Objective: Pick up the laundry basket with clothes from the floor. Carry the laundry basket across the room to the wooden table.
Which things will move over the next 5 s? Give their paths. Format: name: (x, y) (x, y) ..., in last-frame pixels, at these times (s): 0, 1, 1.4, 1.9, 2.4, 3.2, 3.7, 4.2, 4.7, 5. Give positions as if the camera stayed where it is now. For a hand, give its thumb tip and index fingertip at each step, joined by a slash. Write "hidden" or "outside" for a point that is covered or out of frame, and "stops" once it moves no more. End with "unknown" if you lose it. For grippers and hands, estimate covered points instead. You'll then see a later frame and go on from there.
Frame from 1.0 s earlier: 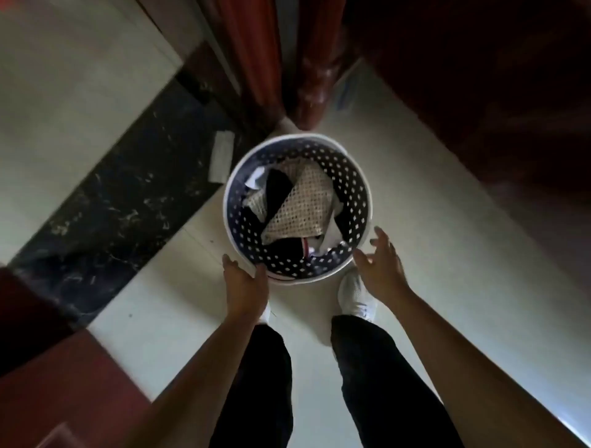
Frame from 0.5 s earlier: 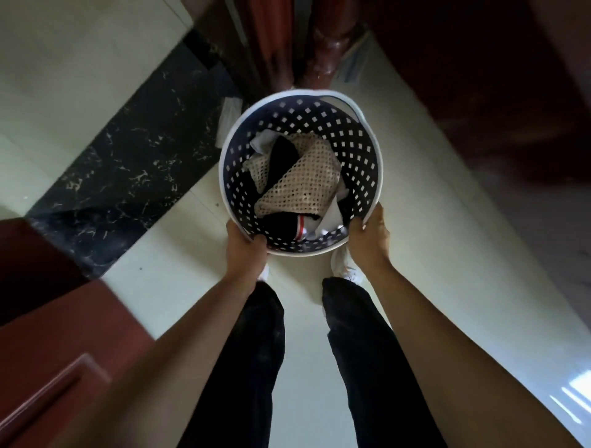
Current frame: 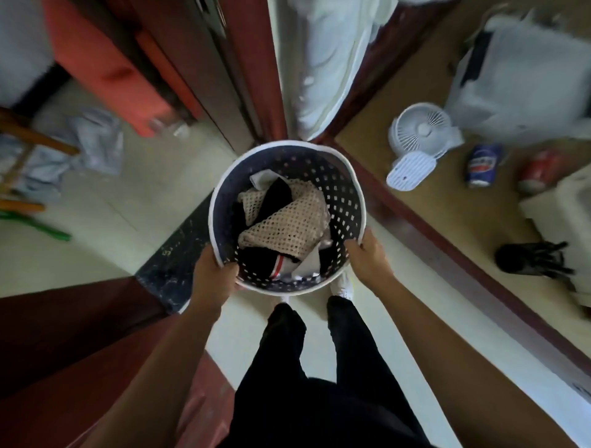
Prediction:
perforated laundry basket with clothes: (287, 218) outside hidden hidden hidden hidden hidden hidden hidden hidden
left hand: (234, 273)/(233, 258) outside unknown
right hand: (348, 241)/(351, 225) outside unknown

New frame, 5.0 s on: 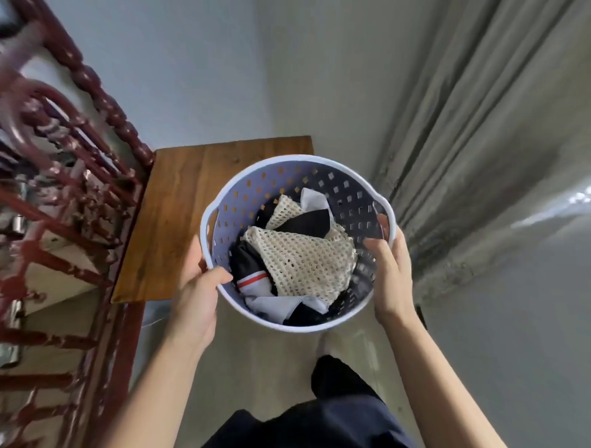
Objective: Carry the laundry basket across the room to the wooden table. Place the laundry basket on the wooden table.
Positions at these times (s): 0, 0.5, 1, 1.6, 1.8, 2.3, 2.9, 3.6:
perforated laundry basket with clothes: (297, 243) (219, 181) (173, 155) (175, 154) (177, 154) (160, 131) (147, 117) (143, 116)
left hand: (230, 277)/(228, 237) (177, 222)/(163, 193) (134, 182)/(135, 163) (160, 194)/(140, 192) (170, 196)/(160, 197) (142, 165)/(141, 163) (140, 151)/(119, 142) (133, 145)/(132, 144)
right hand: (368, 239)/(370, 213) (266, 171)/(266, 155) (226, 154)/(226, 156) (217, 168)/(222, 164) (216, 168)/(222, 163) (187, 148)/(201, 144) (175, 142)/(188, 142) (176, 136)/(185, 134)

